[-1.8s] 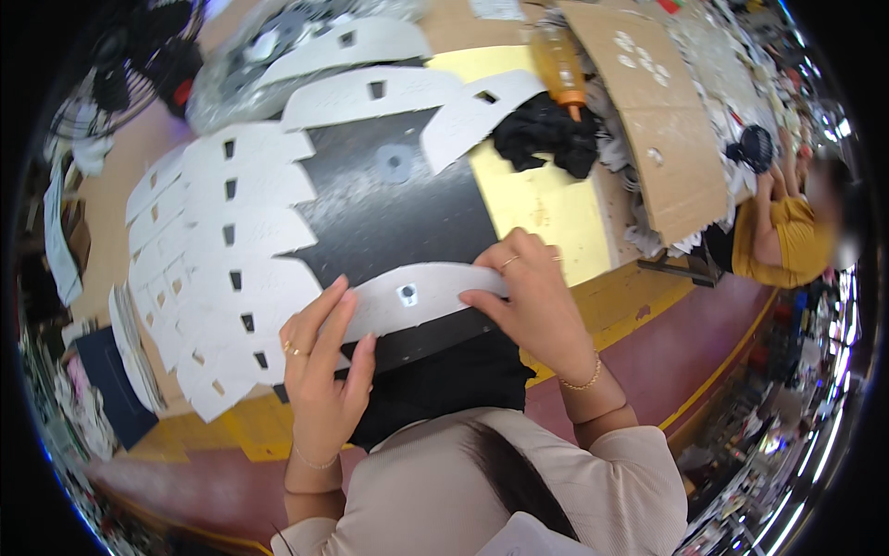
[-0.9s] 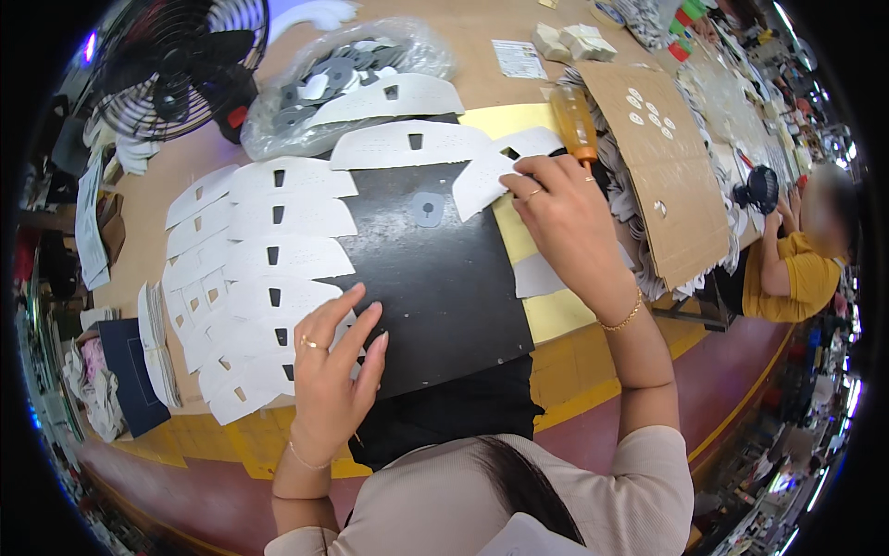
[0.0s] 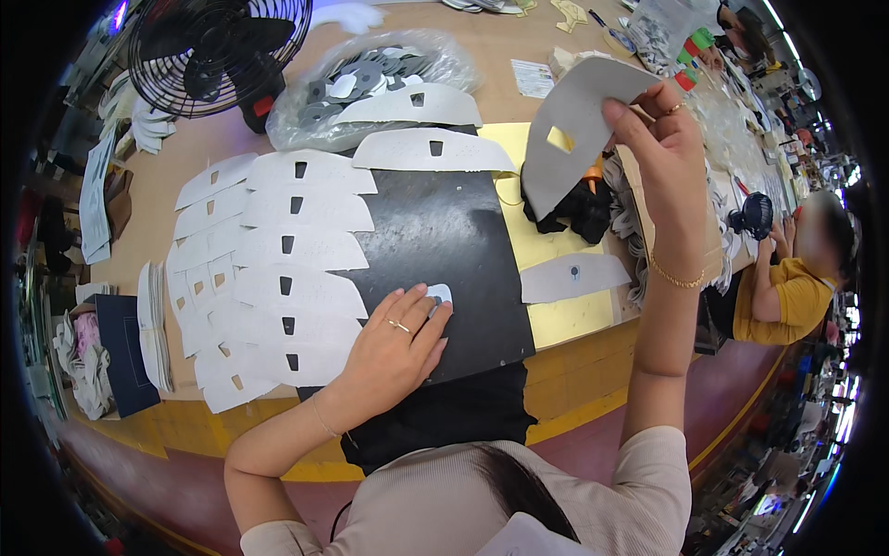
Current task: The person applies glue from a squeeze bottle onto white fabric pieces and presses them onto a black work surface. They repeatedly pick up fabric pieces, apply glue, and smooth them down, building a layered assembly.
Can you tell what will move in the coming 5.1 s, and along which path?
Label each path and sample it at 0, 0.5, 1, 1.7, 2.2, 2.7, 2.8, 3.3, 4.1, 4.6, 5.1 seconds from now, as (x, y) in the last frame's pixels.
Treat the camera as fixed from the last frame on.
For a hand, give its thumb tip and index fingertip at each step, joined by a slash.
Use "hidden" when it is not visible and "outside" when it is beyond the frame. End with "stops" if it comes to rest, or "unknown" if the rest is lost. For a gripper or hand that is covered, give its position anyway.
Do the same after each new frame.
curved white fabric piece with cutout: (572, 132) (485, 260) (456, 375) (446, 355) (443, 315) stops
left hand: (437, 342)/(446, 306) (413, 328)/(396, 280) (416, 388)/(407, 378) (404, 350)/(389, 347) (414, 333)/(402, 321) (413, 326)/(402, 315) stops
right hand: (608, 103)/(608, 90) (540, 266)/(556, 199) (508, 366)/(507, 359) (502, 346)/(501, 337) (497, 307)/(485, 295) (498, 309)/(483, 296) (498, 309)/(483, 296) (498, 309)/(482, 298) (498, 311)/(482, 301) (497, 305)/(480, 294) (497, 304)/(481, 294)

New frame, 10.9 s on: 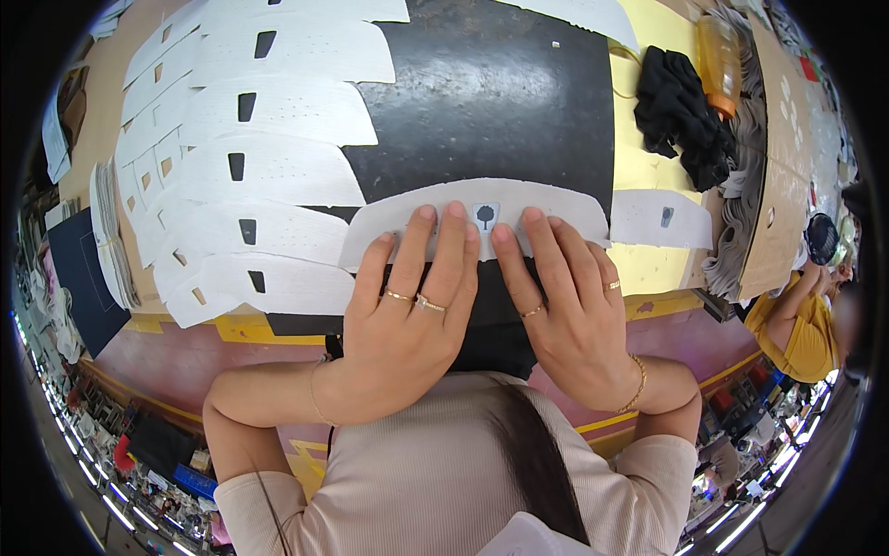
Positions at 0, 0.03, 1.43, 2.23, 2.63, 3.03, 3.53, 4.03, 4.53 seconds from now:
curved white fabric piece with cutout: (485, 217) (484, 216) (483, 218) (485, 210) (487, 212) (495, 220) (662, 223) (684, 233) (735, 275)
small blue-grey tree logo patch: (485, 217) (485, 217) (485, 217) (485, 217) (485, 217) (486, 211) (655, 215) (674, 221) (702, 244)
left hand: (440, 283)/(457, 233) (441, 283)/(459, 233) (435, 256)/(457, 201) (437, 269)/(464, 216) (435, 259)/(458, 204) (413, 231)/(401, 179) (485, 256)/(506, 206) (534, 313)/(566, 279) (607, 239)/(600, 209)
right hand: (530, 287)/(510, 225) (530, 287)/(510, 226) (537, 250)/(512, 187) (534, 276)/(506, 221) (540, 263)/(518, 209) (557, 236)/(584, 197) (707, 243)/(713, 230) (730, 261)/(729, 245) (757, 268)/(757, 253)

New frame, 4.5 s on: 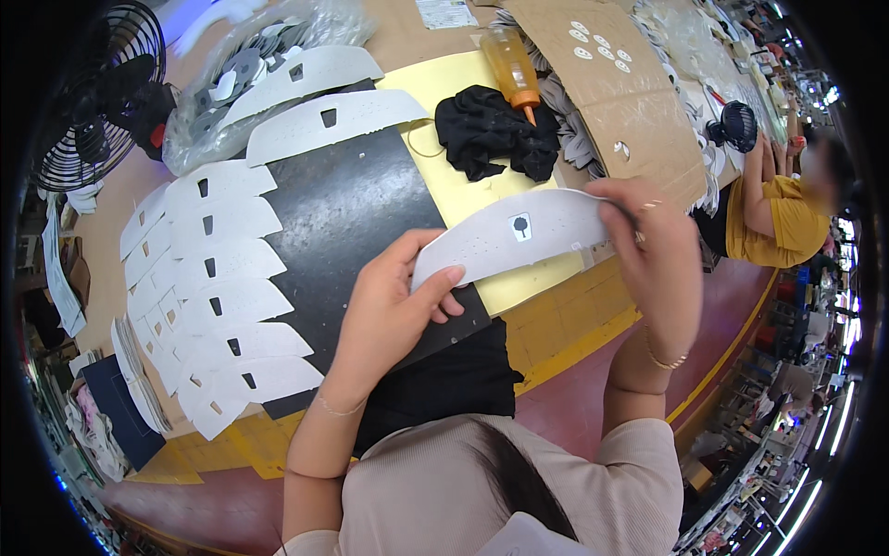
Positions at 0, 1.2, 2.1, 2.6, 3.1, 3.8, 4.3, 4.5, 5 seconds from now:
curved white fabric piece with cutout: (520, 231) (477, 237) stops
small blue-grey tree logo patch: hidden hidden (232, 85) (372, 303) (357, 310) stops
small blue-grey tree logo patch: hidden hidden hidden (310, 180) (352, 283) (338, 251) (329, 231) stops
small blue-grey tree logo patch: hidden hidden hidden (362, 198) (410, 270) (369, 217) (369, 217) (369, 217) (379, 231)
small blue-grey tree logo patch: hidden hidden hidden (307, 180) (359, 267) (367, 178) (324, 189) (304, 200) (289, 215)
left hand: (460, 268)/(454, 250) (206, 182)/(201, 171) (221, 86)/(220, 82) (378, 340)/(372, 318) (346, 303)/(342, 270) (337, 248)/(339, 223) (325, 257)/(326, 234) (322, 255)/(324, 229) (336, 265)/(336, 236)
right hand: (611, 206)/(600, 195) (332, 107)/(333, 101) (260, 59)/(261, 44) (335, 186)/(332, 162) (383, 265)/(374, 243) (369, 190)/(373, 172) (350, 166)/(345, 157) (333, 172)/(334, 155) (381, 226)/(376, 210)

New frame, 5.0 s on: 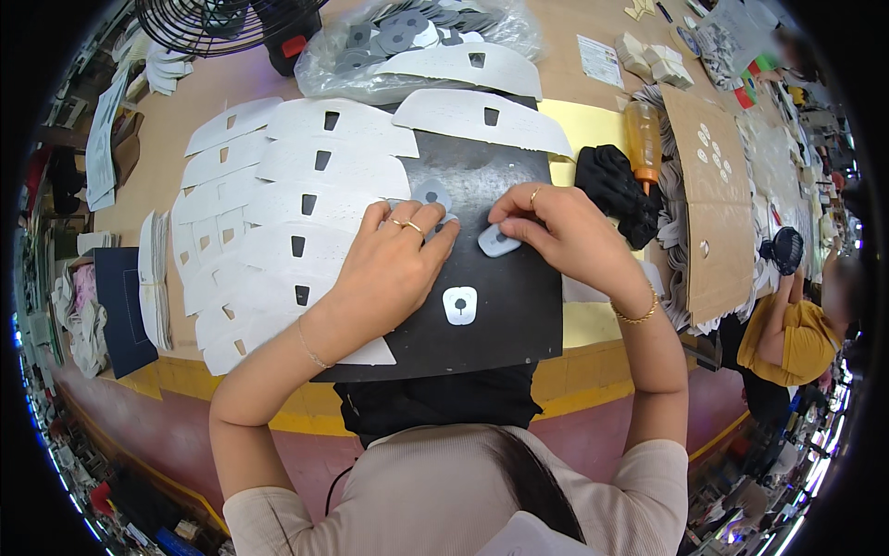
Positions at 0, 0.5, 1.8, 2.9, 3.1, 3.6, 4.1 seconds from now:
curved white fabric piece with cutout: (486, 120) (484, 121) (474, 448) (460, 302) (457, 299) stops
left hand: (439, 254)/(450, 226) (449, 251)/(458, 222) (431, 456)/(441, 459) (426, 324)/(416, 310) (424, 326)/(416, 311) (425, 324)/(415, 308) (423, 318)/(416, 302)
right hand: (501, 235)/(499, 218) (531, 131)/(537, 110) (494, 414)/(491, 375) (498, 319)/(506, 297) stops

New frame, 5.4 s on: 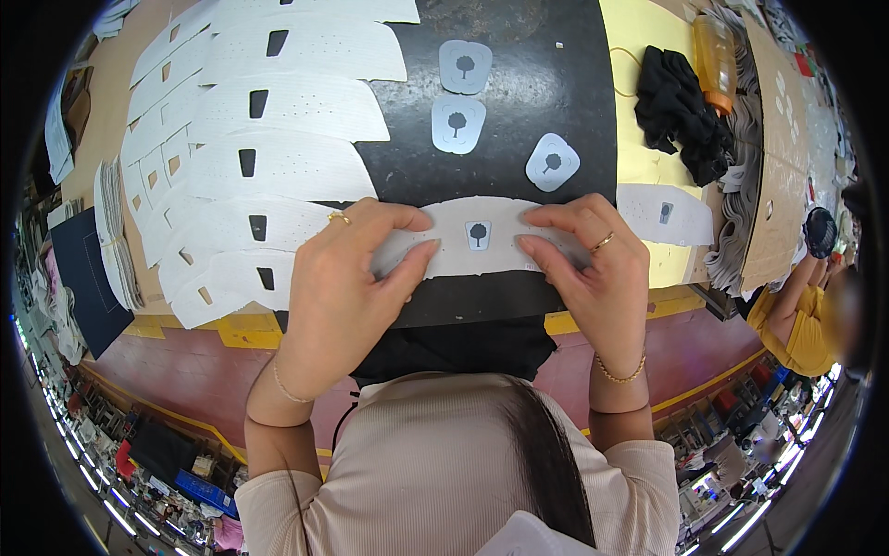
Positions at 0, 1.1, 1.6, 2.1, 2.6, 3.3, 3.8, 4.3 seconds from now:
curved white fabric piece with cutout: (478, 236) (477, 234) (480, 235) (478, 237) (503, 250) (715, 275) stops
small blue-grey tree logo patch: (478, 235) (478, 235) (478, 235) (478, 235) (483, 236) hidden hidden (688, 242)
left hand: (427, 247)/(417, 224) (433, 269)/(448, 230) (437, 296)/(452, 251) (437, 289)/(457, 247) (391, 259)/(372, 228) (499, 273)/(514, 224) (452, 283)/(457, 234) (490, 234)/(518, 191)
right hand: (526, 241)/(534, 220) (526, 269)/(497, 226) (522, 295)/(497, 244) (511, 270)/(490, 217) (550, 261)/(565, 232) (677, 150)/(688, 111) outside unknown

